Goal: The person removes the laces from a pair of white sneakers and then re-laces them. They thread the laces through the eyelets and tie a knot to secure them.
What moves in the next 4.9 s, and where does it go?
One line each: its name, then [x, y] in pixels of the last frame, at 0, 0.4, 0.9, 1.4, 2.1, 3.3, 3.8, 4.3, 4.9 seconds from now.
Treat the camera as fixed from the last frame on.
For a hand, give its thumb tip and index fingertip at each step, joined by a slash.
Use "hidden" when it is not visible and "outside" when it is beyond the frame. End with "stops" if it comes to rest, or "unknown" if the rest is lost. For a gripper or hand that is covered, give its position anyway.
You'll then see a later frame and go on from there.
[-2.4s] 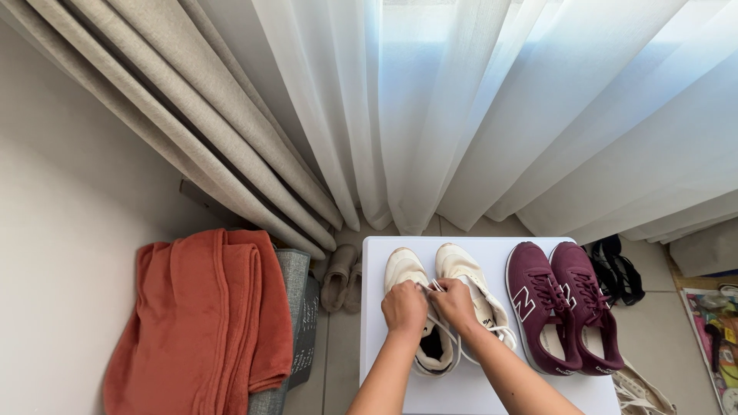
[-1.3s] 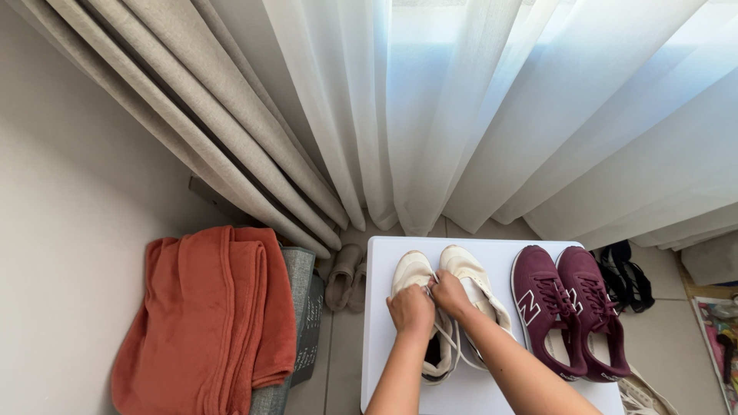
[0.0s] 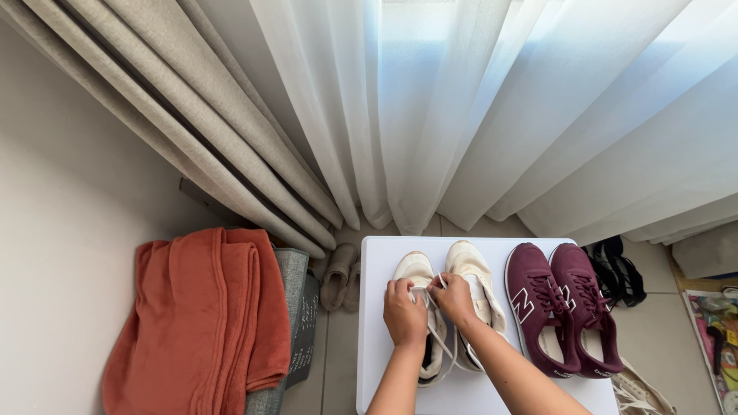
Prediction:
white shoelace: [428, 295] [429, 298] [421, 300] [424, 299] [404, 315] [422, 303] [433, 299] [437, 299] [415, 300]
left hand: [417, 297]/[413, 289] [422, 287]/[429, 283] [419, 285]/[421, 286] [418, 287]/[425, 290] [416, 292]/[422, 289] [423, 286]/[422, 286] [422, 295]/[421, 295] [424, 299]/[423, 300] [411, 305]/[404, 299]
right hand: [430, 287]/[433, 290] [429, 296]/[433, 290] [430, 303]/[426, 294] [433, 304]/[432, 293] [418, 305]/[417, 297] [432, 304]/[430, 295] [429, 301]/[434, 293] [435, 300]/[443, 290] [425, 296]/[432, 297]

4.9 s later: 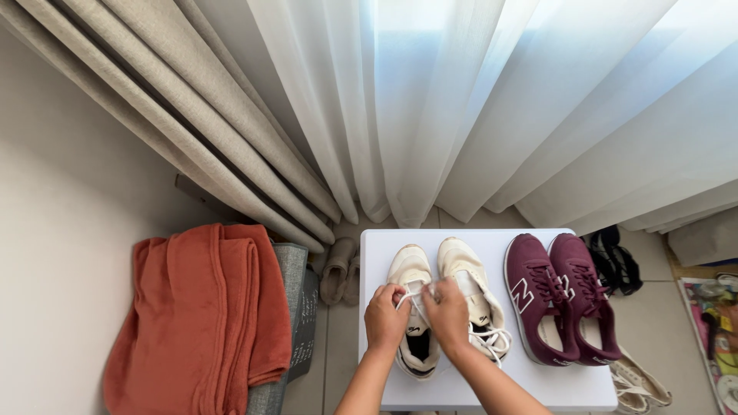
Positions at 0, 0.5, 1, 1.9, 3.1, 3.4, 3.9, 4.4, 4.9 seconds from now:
white shoelace: [413, 295] [428, 326] [458, 350] [489, 361] [507, 317] [490, 323] [499, 304] [491, 301] [428, 241]
left hand: [409, 300]/[402, 294] [422, 315]/[424, 306] [419, 357]/[434, 344] [475, 298]/[475, 253] [565, 165]/[551, 142] [542, 190]/[537, 166] [587, 157]/[584, 132] [481, 234]/[460, 172] [427, 302]/[420, 295]
right hand: [423, 290]/[430, 291] [434, 317]/[433, 293] [478, 273]/[465, 291] [585, 282]/[556, 263] [588, 145]/[559, 137] [562, 195]/[541, 173] [572, 165]/[554, 153] [556, 176]/[536, 165] [481, 177]/[460, 167]

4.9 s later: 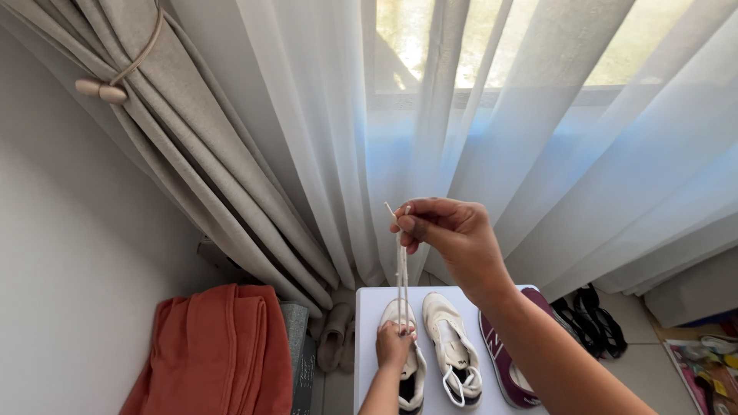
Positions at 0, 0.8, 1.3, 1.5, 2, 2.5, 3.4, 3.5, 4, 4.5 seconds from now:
white sneaker: [404, 355] [403, 361] [403, 361] [403, 361] [403, 361] [403, 361] [403, 337] [403, 338] [401, 333] [399, 333]
white shoelace: [402, 274] [420, 248] [418, 280] [420, 285] [414, 342] [435, 371] [415, 355] [416, 357] [415, 350] [440, 273]
left hand: [413, 337]/[407, 330] [430, 296]/[416, 285] [432, 208]/[435, 201] [440, 205]/[441, 200] [363, 220]/[372, 217] [420, 304]/[429, 302] [402, 334]/[397, 331] [400, 334]/[389, 327] [395, 331]/[397, 319] [400, 340]/[405, 327]
right hand: [409, 220]/[400, 215] [433, 192]/[426, 187] [441, 194]/[434, 189] [446, 191]/[439, 187] [487, 218]/[479, 214] [480, 275]/[478, 271] [427, 309]/[422, 308] [422, 309]/[421, 309] [422, 295]/[419, 299] [537, 173]/[529, 178]

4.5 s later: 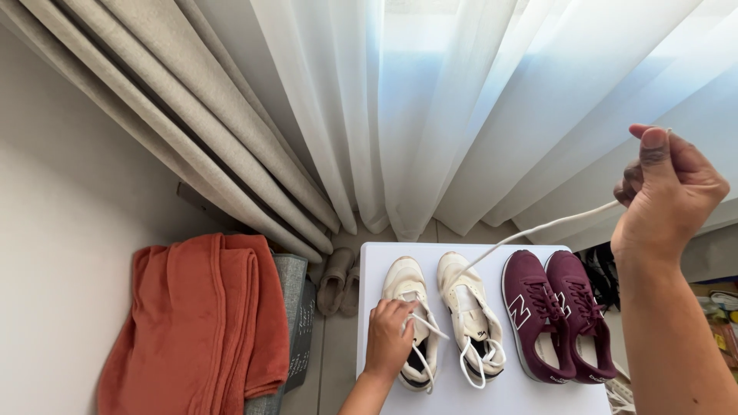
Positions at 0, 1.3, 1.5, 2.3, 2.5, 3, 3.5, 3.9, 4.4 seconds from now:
white shoelace: [479, 261] [410, 318] [410, 318] [407, 312] [397, 303] [393, 304] [403, 315] [400, 300] [414, 312]
left hand: [412, 324]/[419, 309] [394, 301]/[396, 298] [394, 302]/[396, 298] [379, 302]/[381, 304] [333, 294]/[337, 297] [342, 293]/[352, 284] [392, 309]/[389, 303] [358, 313]/[357, 315] [413, 302]/[410, 293]
right hand: [653, 130]/[633, 138] [410, 300]/[413, 298] [410, 300]/[412, 297] [417, 297]/[414, 301] [424, 291]/[420, 295] [428, 295]/[422, 290] [434, 306]/[436, 295] [441, 303]/[440, 295] [418, 307]/[423, 307]

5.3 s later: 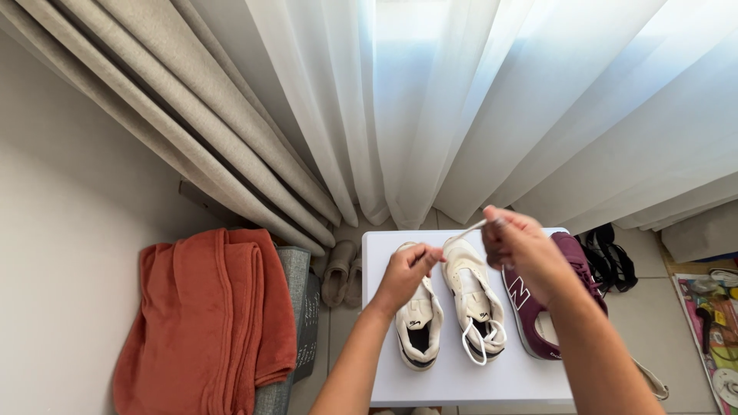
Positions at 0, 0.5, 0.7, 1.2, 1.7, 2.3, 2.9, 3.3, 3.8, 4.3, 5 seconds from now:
white shoelace: [450, 243] [404, 216] [441, 224] [389, 293] [375, 306] [376, 308] [380, 302] [420, 281] [457, 267] [449, 282] [428, 280]
left hand: [442, 251]/[444, 262] [389, 190]/[381, 222] [441, 217]/[445, 204] [396, 247]/[398, 241] [411, 281]/[412, 283] [418, 280]/[418, 283] [419, 278]/[412, 275] [420, 279]/[415, 274] [419, 286]/[416, 279] [406, 302]/[401, 286] [398, 285]/[391, 288]
right hand: [491, 212]/[499, 239] [494, 215]/[485, 209] [480, 216]/[472, 209] [418, 268]/[420, 255] [429, 282]/[428, 278] [426, 279]/[423, 278] [422, 280]/[420, 276] [431, 272]/[428, 276] [574, 206]/[567, 207] [529, 251]/[531, 246] [431, 283]/[438, 279]

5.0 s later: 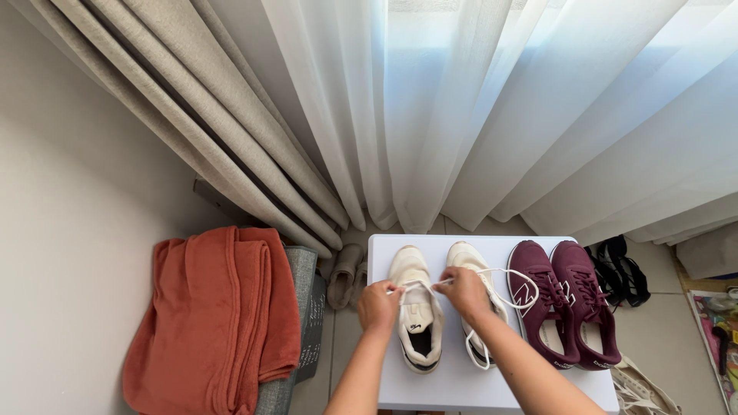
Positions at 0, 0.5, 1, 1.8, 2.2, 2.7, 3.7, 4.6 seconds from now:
white shoelace: [432, 285] [420, 287] [417, 287] [418, 290] [422, 299] [429, 313] [512, 354] [504, 356]
left hand: [402, 290]/[395, 292] [406, 288]/[403, 279] [406, 286]/[400, 284] [407, 286]/[406, 284] [394, 309]/[394, 310] [379, 306]/[375, 327] [442, 271]/[434, 273] [431, 260]/[430, 267]
right hand: [435, 288]/[443, 284] [426, 290]/[428, 281] [427, 288]/[425, 282] [422, 291]/[424, 290] [442, 306]/[440, 304] [489, 309]/[478, 303] [604, 259]/[579, 245] [659, 259]/[612, 248]

